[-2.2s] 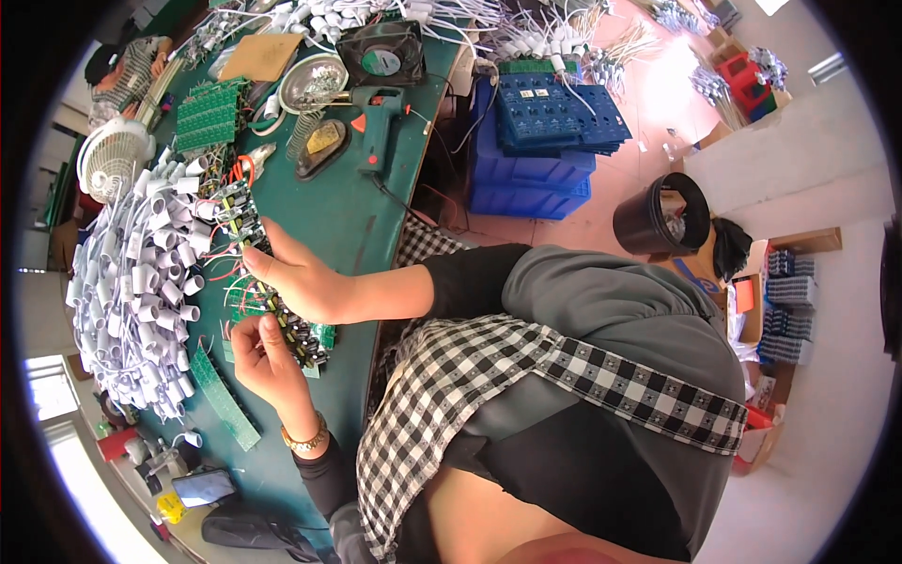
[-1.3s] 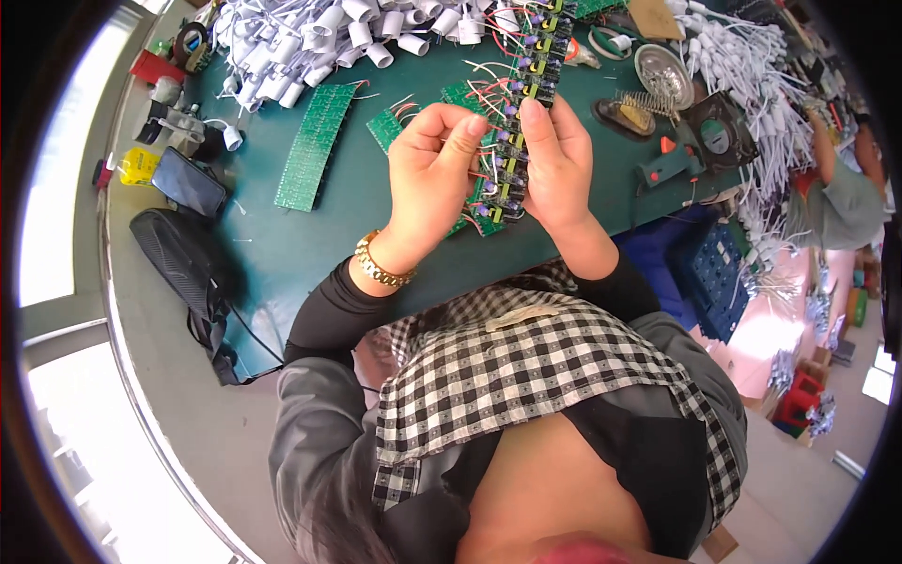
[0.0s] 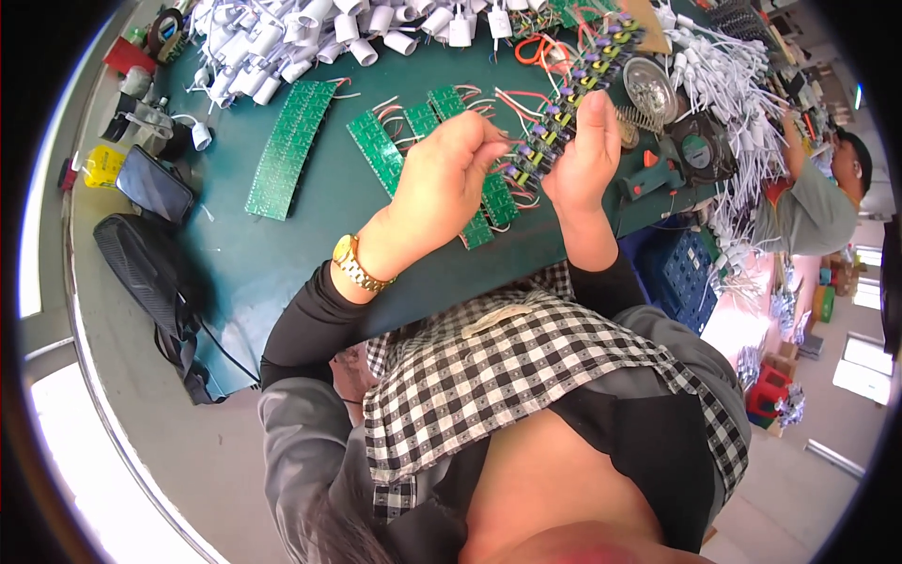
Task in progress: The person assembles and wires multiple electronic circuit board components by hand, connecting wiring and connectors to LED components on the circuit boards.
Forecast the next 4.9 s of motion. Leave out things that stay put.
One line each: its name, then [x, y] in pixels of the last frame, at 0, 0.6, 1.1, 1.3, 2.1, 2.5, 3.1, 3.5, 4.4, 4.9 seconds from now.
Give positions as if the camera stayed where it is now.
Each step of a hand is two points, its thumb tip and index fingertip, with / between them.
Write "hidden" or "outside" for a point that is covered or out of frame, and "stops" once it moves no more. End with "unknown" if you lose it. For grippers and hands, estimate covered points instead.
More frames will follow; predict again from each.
green circuit board strip with wires: [571, 102] [541, 109] [600, 83] [552, 88] [531, 99] [508, 135] [516, 144] stops
green circuit board strip with components and wires: [297, 148] [297, 148] [297, 148] [297, 148] [297, 148] [297, 148] [302, 120] [302, 147] stops
green circuit board strip: [279, 144] [279, 144] [279, 144] [279, 144] [279, 144] [279, 144] [286, 115] [283, 141] stops
left hand: [501, 147]/[495, 136] [513, 151]/[502, 118] [391, 64]/[390, 72] [393, 75]/[387, 73] [462, 219]/[458, 150] [461, 218]/[456, 150] [288, 148]/[264, 140] [505, 166]/[515, 130] [510, 175]/[520, 144] [509, 175]/[518, 143]
right hand: [604, 94]/[573, 92] [561, 96]/[531, 89] [601, 81]/[584, 74] [550, 102]/[558, 94] [522, 114]/[524, 84] [501, 152]/[516, 125] [574, 146]/[575, 141] [517, 80]/[508, 85] [503, 90]/[514, 97] [532, 67]/[524, 62]

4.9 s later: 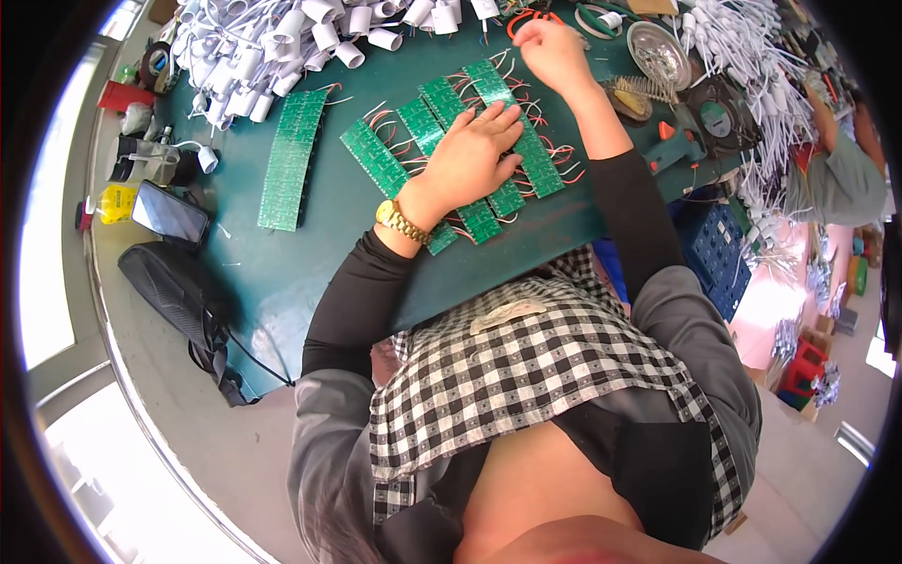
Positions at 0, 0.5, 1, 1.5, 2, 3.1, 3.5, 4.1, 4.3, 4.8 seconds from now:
green circuit board strip with components and wires: [299, 159] [299, 159] [299, 159] [299, 159] [299, 159] [312, 149] [322, 146] [313, 173] [303, 191] [301, 147]
green circuit board strip: [280, 157] [280, 157] [280, 157] [280, 157] [280, 157] [285, 160] [264, 174] [250, 238] [250, 281] [236, 232]
left hand: [514, 160]/[520, 126] [513, 157]/[522, 123] [509, 159]/[520, 127] [502, 158]/[514, 125] [501, 157]/[508, 123] [278, 146]/[294, 131] [287, 156]/[291, 125] [287, 200]/[273, 174] [293, 236]/[259, 221] [272, 188]/[255, 154]
right hand: [529, 43]/[520, 38] [549, 73]/[543, 63] [550, 142]/[526, 119] [540, 144]/[541, 134] [568, 99]/[564, 94] [357, 123]/[347, 130] [326, 148]/[308, 123] [309, 194]/[294, 179] [320, 223]/[301, 199] [313, 164]/[290, 136]

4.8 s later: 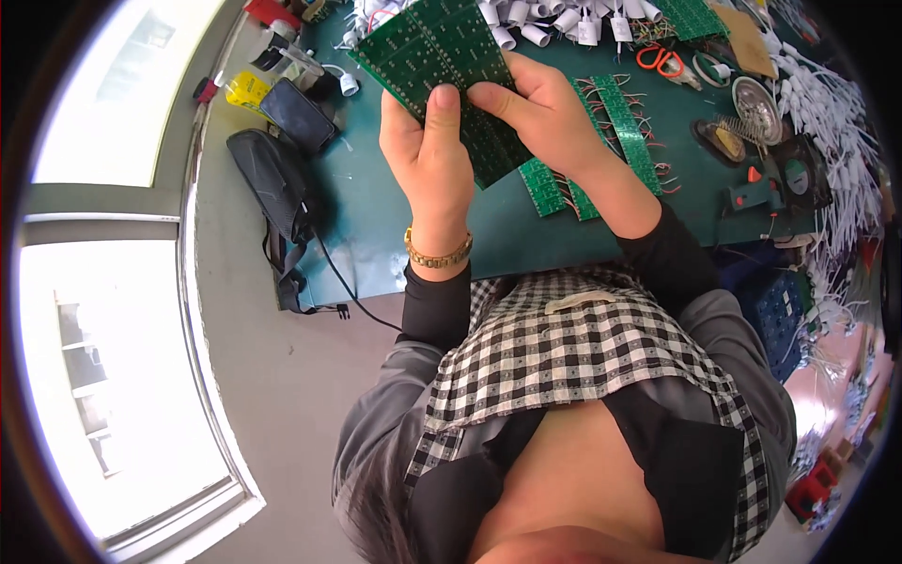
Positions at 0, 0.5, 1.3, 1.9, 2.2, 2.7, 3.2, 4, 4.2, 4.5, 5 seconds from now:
green circuit board strip with components and wires: [471, 70] [496, 61] [493, 57] [473, 51] [464, 48] [498, 105] [505, 127] [514, 154] [521, 154] [536, 141] [536, 146]
green circuit board strip: [420, 87] [450, 71] [467, 58] [375, 81] [420, 109] [401, 132] stops
left hand: [443, 85]/[433, 62] [471, 64]/[456, 53] [469, 45]/[456, 45] [389, 70]/[400, 55] [392, 78]/[399, 82] [462, 50]/[428, 55] [439, 67]/[446, 60] [464, 82]/[464, 89] [466, 88]/[464, 93] [439, 86]/[443, 90] [494, 91]/[496, 91]
right hand: [476, 87]/[459, 64] [497, 86]/[494, 74] [488, 51]/[499, 54] [427, 82]/[442, 73] [440, 40]/[450, 60] [488, 67]/[471, 110] [504, 136]/[470, 132] [509, 114]/[505, 142] [523, 103]/[491, 135] [558, 88]/[503, 112] [551, 104]/[512, 126]

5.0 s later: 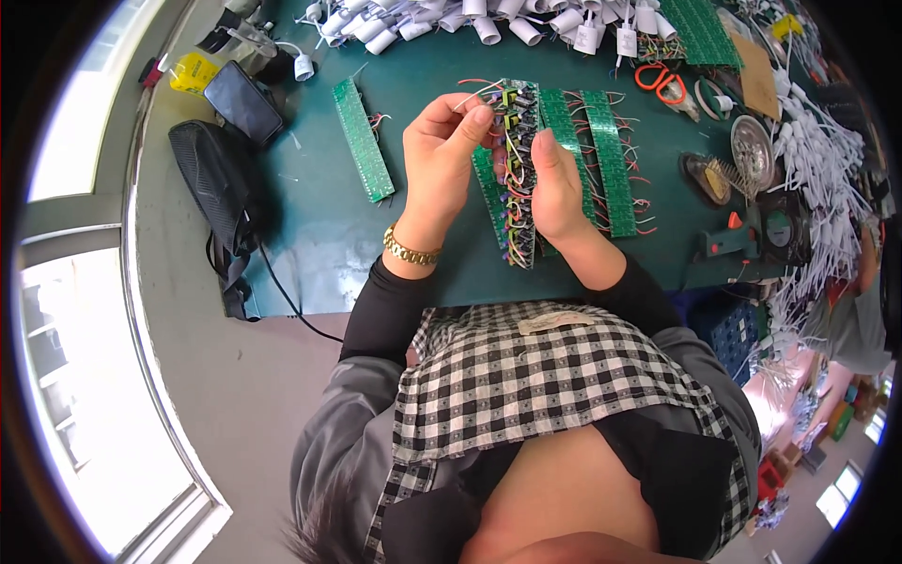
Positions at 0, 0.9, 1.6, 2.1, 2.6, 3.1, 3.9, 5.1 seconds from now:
green circuit board strip with components and wires: [519, 169] [522, 170] [532, 169] [517, 171] [547, 161] [543, 156] [564, 159] [560, 155]
left hand: [483, 105]/[484, 102] [498, 119]/[489, 116] [542, 161]/[543, 129] [494, 120]/[483, 117] [469, 111]/[458, 100] [538, 152]/[525, 139] [480, 115]/[468, 127] [535, 134]/[527, 130]
right hand: [548, 130]/[496, 145] [559, 131]/[522, 104] [595, 126]/[518, 124] [548, 125]/[499, 126] [602, 113]/[540, 105] [583, 123]/[547, 103] [636, 128]/[572, 97] [620, 137]/[562, 106]

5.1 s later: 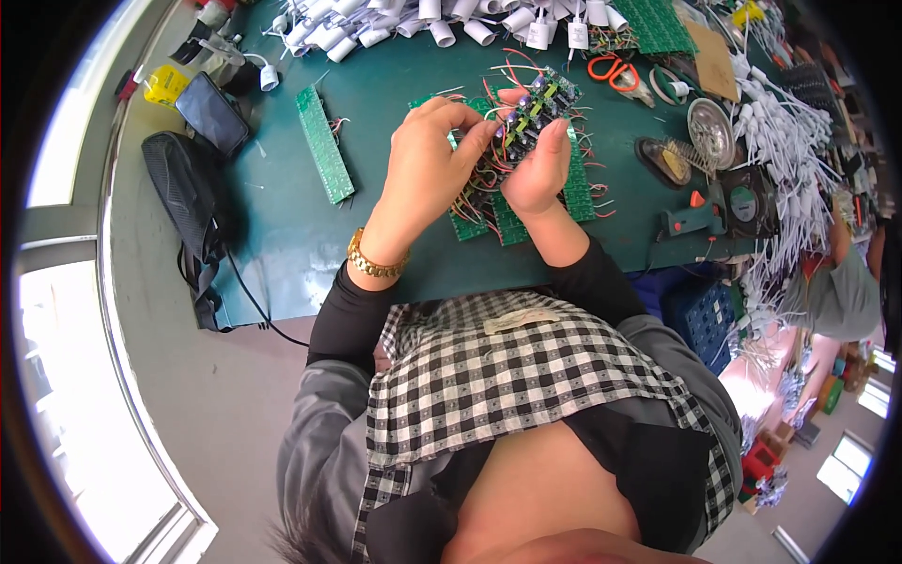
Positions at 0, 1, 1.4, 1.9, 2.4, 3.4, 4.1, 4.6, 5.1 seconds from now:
green circuit board strip with components and wires: [510, 144] [502, 143] [492, 146] [486, 154] [480, 159] [495, 155] [487, 159] [484, 160] [460, 142]
left hand: [485, 126]/[478, 122] [480, 136]/[475, 133] [468, 125]/[475, 131] [423, 104]/[437, 105] [479, 104]/[456, 101] [514, 161]/[504, 133] [450, 135]/[447, 141] [473, 141]/[467, 144] [436, 129]/[439, 142]
right hand: [568, 121]/[511, 97] [551, 104]/[494, 95] [539, 106]/[479, 103] [513, 96]/[469, 104] [496, 97]/[480, 107] [513, 78]/[503, 84] [517, 81]/[490, 81] [508, 86]/[477, 83] [470, 108]/[454, 130]

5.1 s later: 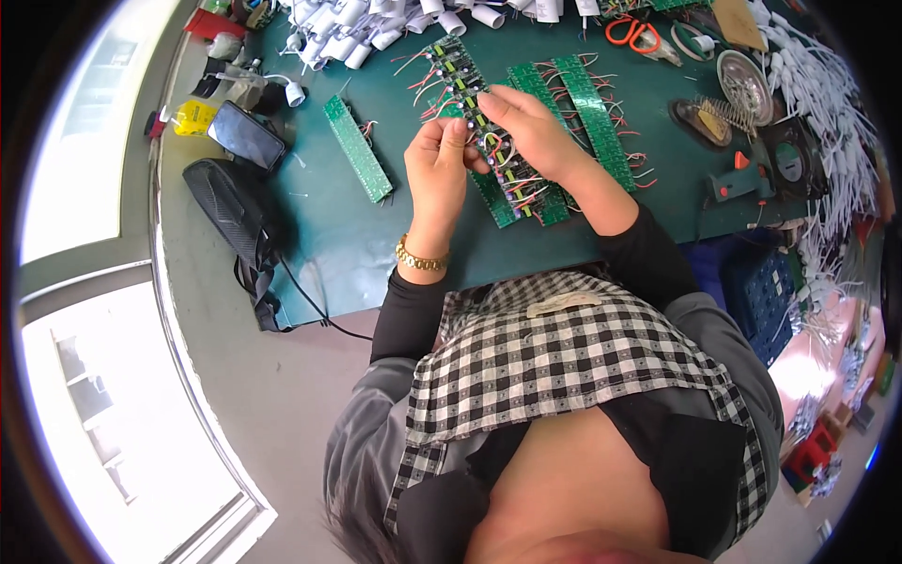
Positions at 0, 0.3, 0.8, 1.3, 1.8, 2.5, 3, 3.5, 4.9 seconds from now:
green circuit board strip with components and wires: [483, 127] [490, 115] [500, 97] [496, 107] [514, 85] [517, 83] [517, 78] [511, 80] [482, 117]
left hand: [458, 118]/[465, 129] [400, 119]/[399, 127] [509, 128]/[502, 102] [442, 111]/[431, 109] [474, 132]/[462, 128] [464, 132]/[462, 129] [453, 127]/[461, 127] [511, 140]/[483, 148] [413, 126]/[426, 136]
right hand: [485, 92]/[476, 115] [488, 87]/[491, 111] [505, 74]/[508, 100] [503, 86]/[492, 95] [510, 81]/[507, 93] [506, 98]/[510, 107] [517, 93]/[514, 91] [528, 87]/[512, 95] [482, 91]/[495, 113]

